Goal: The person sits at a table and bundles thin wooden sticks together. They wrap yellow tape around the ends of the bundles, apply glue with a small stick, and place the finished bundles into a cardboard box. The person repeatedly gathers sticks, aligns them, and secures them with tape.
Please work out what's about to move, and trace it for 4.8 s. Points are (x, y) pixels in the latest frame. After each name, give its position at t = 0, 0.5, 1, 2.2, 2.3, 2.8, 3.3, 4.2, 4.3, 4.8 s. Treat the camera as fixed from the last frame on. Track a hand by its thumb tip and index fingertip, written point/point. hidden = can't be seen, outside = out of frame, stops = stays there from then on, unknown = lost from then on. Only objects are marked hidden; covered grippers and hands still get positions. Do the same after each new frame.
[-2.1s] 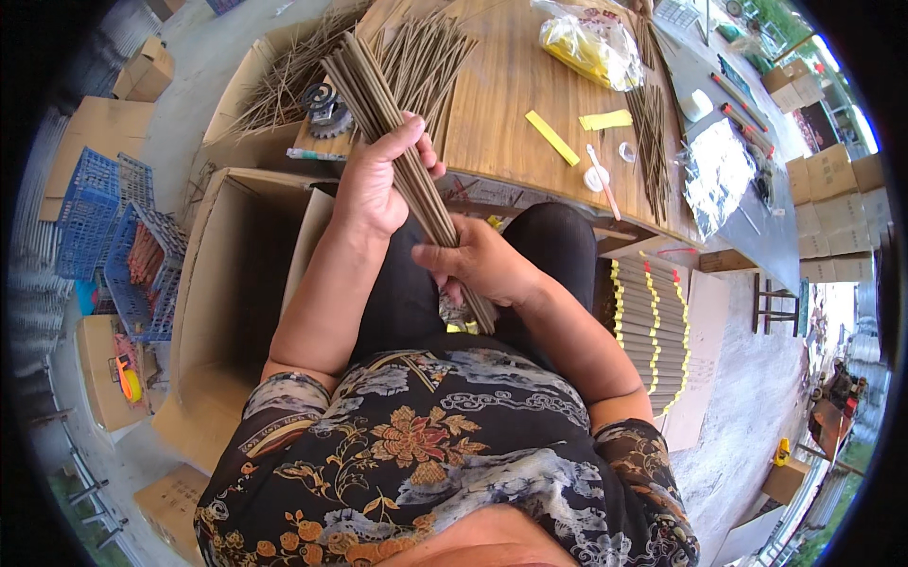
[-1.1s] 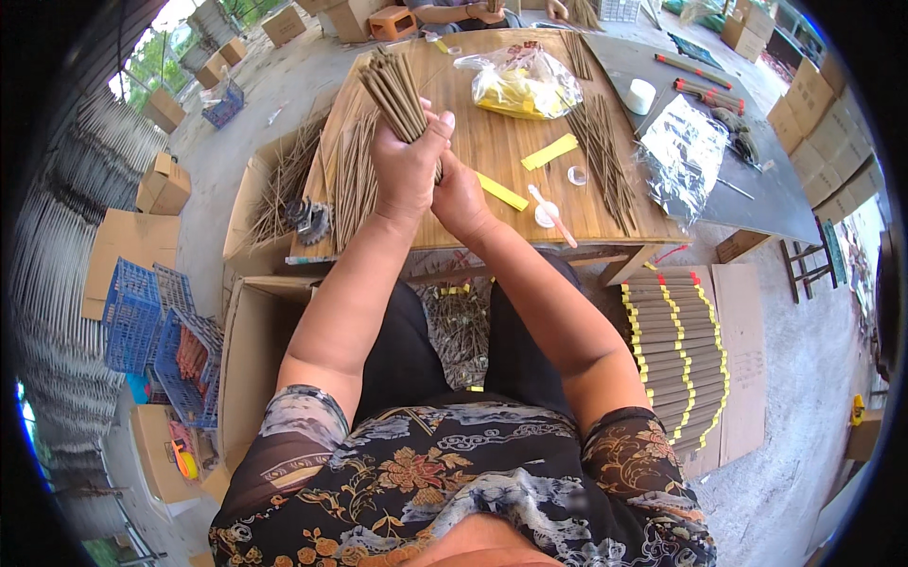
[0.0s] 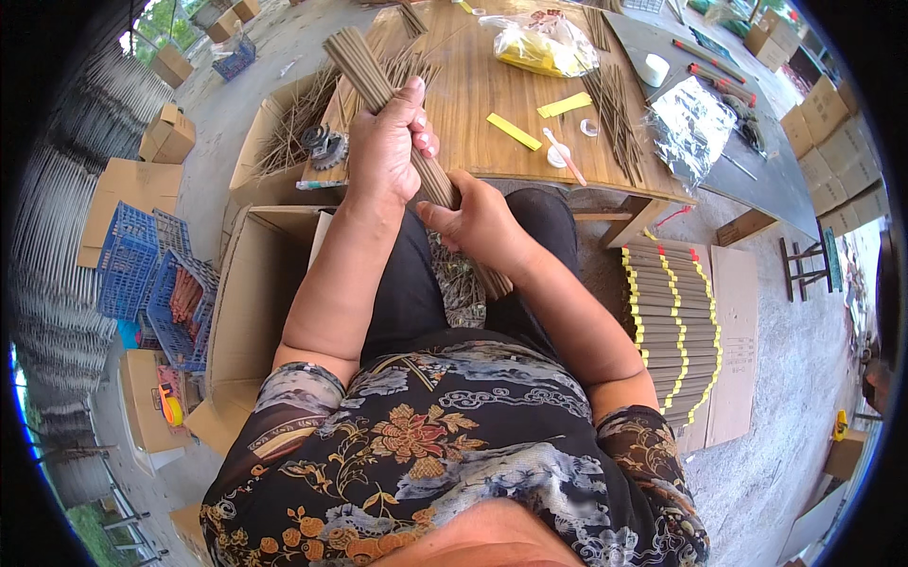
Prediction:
bundle of thin wooden sticks: (423, 163) (416, 182) (419, 179) (414, 185) (417, 186) (420, 177) (406, 176) stops
left hand: (416, 81)/(413, 107) (400, 95)/(401, 121) (404, 103)/(406, 124) (379, 103)/(384, 123) (382, 104)/(386, 124) (401, 114)/(407, 129) (382, 109)/(390, 129) (391, 114)/(392, 134) (394, 114)/(394, 135) (397, 116)/(398, 130)
right hand: (420, 211)/(437, 210) (413, 227)/(432, 234) (414, 217)/(429, 233) (428, 237)/(443, 244) (435, 239)/(449, 243) (431, 228)/(445, 231) (413, 226)/(426, 231) (400, 212)/(415, 223) (404, 211)/(417, 219) (408, 211)/(422, 215)

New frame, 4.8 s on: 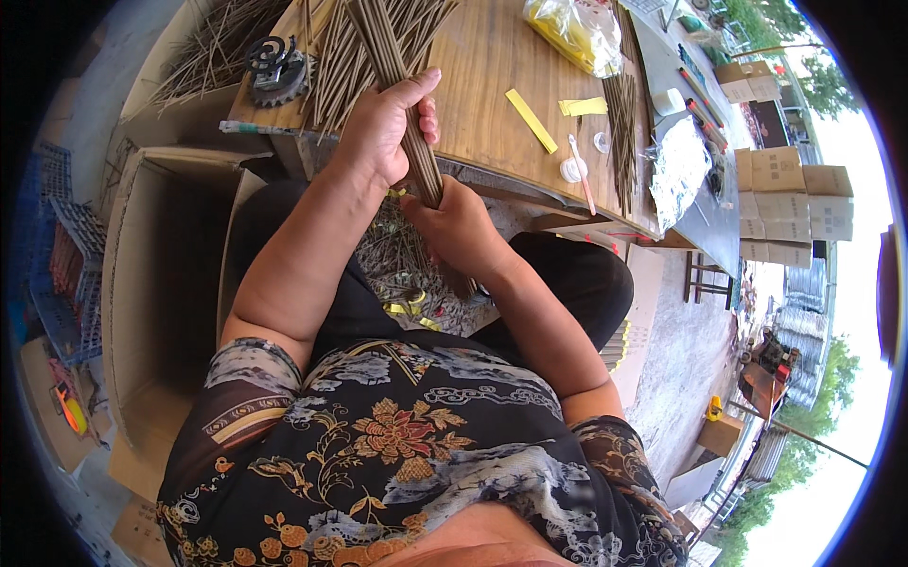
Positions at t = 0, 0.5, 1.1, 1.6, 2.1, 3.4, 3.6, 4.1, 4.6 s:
bundle of thin wooden sticks: (417, 147) (404, 141) (400, 140) (407, 146) (338, 117) (355, 101) (356, 101) (379, 113) (364, 98)
small bunch of thin wooden sticks: hidden hidden hidden hidden hidden (472, 46) (470, 44) (399, 117) hidden
left hand: (433, 65)/(426, 86) (407, 48)/(401, 76) (404, 45)/(395, 76) (405, 46)/(399, 76) (297, 14)/(296, 55) (341, 22)/(344, 53) (344, 24)/(347, 56) (353, 26)/(388, 44) (338, 21)/(344, 40)
right hand: (402, 203)/(421, 213) (404, 215)/(418, 224) (402, 210)/(422, 220) (398, 219)/(414, 230) (397, 234)/(414, 237) (463, 51)/(476, 61) (462, 45)/(472, 55) (403, 133)/(410, 139) (498, 104)/(453, 123)

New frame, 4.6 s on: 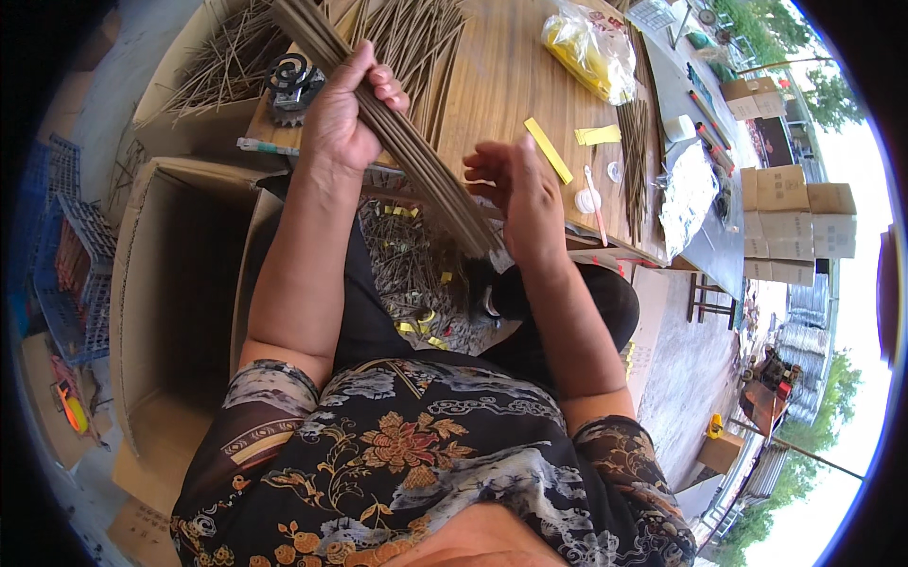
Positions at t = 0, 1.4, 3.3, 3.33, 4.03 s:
bundle of thin wooden sticks: (389, 128) (432, 157) (448, 220) (452, 229) (548, 319)
left hand: (365, 45)/(370, 65) (455, 81)/(451, 94) (411, 58)/(410, 82) (412, 63)/(411, 89) (613, 235)/(596, 255)
right hand: (523, 140)/(476, 156) (421, 230)/(435, 234) (441, 291)/(453, 295) (444, 296)/(456, 299) (507, 368)/(512, 368)

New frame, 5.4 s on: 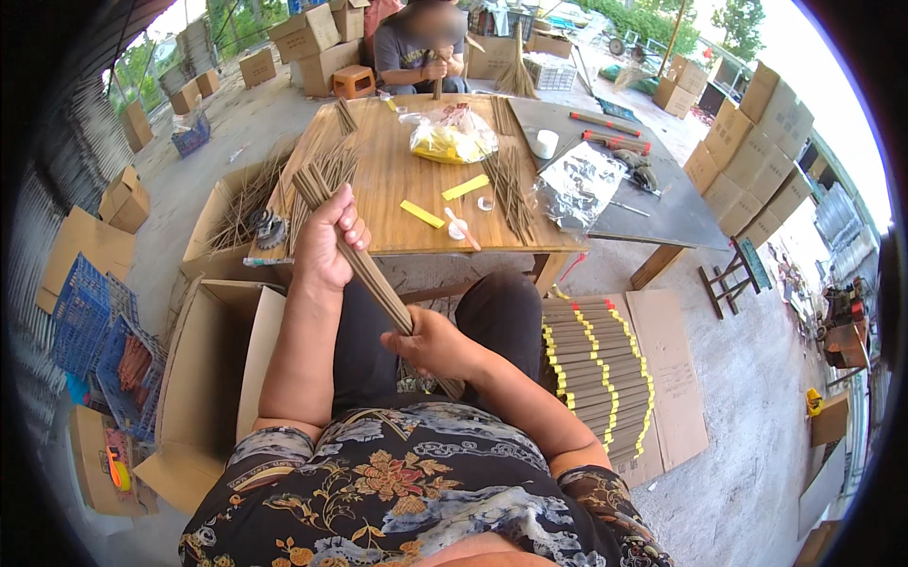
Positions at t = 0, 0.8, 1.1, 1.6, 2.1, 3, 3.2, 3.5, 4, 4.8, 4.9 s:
bundle of thin wooden sticks: (369, 272) (409, 269) (431, 266) (451, 273) (436, 265) (391, 257) (378, 268) (367, 278) (364, 280) (349, 284) (348, 280)
left hand: (339, 186)/(345, 201) (389, 166)/(380, 182) (420, 161)/(411, 174) (438, 172)/(433, 178) (453, 222)/(446, 231) (404, 216)/(395, 228) (367, 197)/(364, 218) (337, 197)/(348, 210) (356, 221)/(354, 237) (336, 227)/(333, 244) (335, 224)/(332, 239)
right hand: (385, 337)/(403, 339) (429, 327)/(444, 325) (440, 327)/(453, 325) (452, 334)/(464, 335) (432, 320)/(447, 323) (394, 308)/(409, 308) (385, 325)/(402, 333) (380, 330)/(394, 337) (366, 322)/(380, 330) (371, 327)/(387, 328) (379, 326)/(394, 323)

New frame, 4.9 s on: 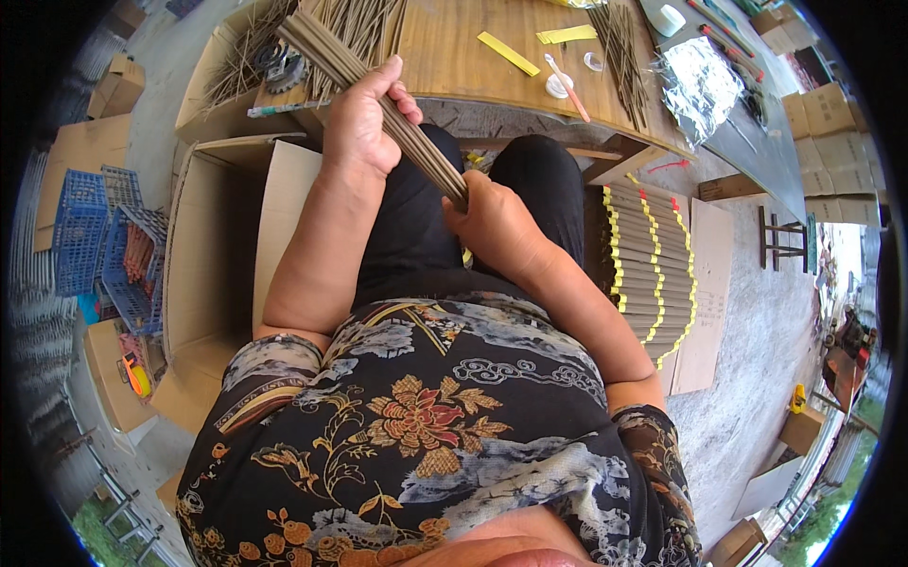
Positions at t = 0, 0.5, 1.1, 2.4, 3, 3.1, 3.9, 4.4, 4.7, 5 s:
bundle of thin wooden sticks: (406, 137) (410, 152) (403, 147) (417, 143) (415, 147) (412, 146) (413, 150) (406, 158) stops
left hand: (390, 56)/(385, 78) (403, 78)/(394, 101) (394, 69)/(401, 79) (423, 87)/(430, 95) (429, 97)/(424, 112) (425, 93)/(423, 110) (421, 88)/(416, 107) (391, 76)/(404, 87) (396, 75)/(404, 88) (395, 80)/(398, 92)
right hand: (446, 204)/(467, 199) (444, 222)/(461, 219) (424, 220)/(448, 228) (428, 237)/(457, 244) (425, 237)/(453, 243) (424, 237)/(456, 246) (425, 215)/(447, 221) (417, 235)/(441, 237) stops

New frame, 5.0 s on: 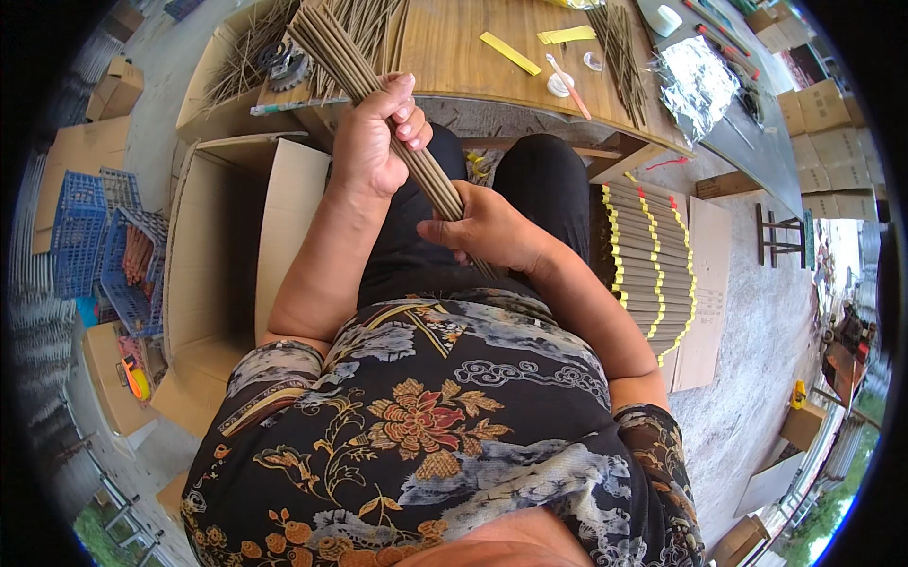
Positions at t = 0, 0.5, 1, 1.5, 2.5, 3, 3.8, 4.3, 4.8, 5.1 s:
bundle of thin wooden sticks: (410, 147) (399, 148) (383, 149) (370, 138) (367, 144) (354, 143) (325, 140) (312, 140) (304, 130) (303, 131)
thin wooden stick: hidden hidden hidden hidden hidden (403, 172) (433, 113) (390, 45) stops
left hand: (402, 76)/(404, 88) (404, 92)/(409, 96) (366, 80)/(361, 98) (365, 84)/(374, 98) (360, 87)/(370, 102) (327, 82)/(338, 96) (276, 96)/(282, 104) (277, 95)/(284, 100) (279, 75)/(285, 87) (270, 71)/(277, 81)
right hand: (425, 228)/(446, 225) (427, 213)/(453, 208) (431, 209)/(451, 204) (412, 208)/(438, 189) (412, 188)/(429, 182) (420, 191)/(436, 186) (504, 165)/(517, 158) (420, 41)/(428, 47) (379, 143)/(340, 138) (407, 162)/(387, 158)

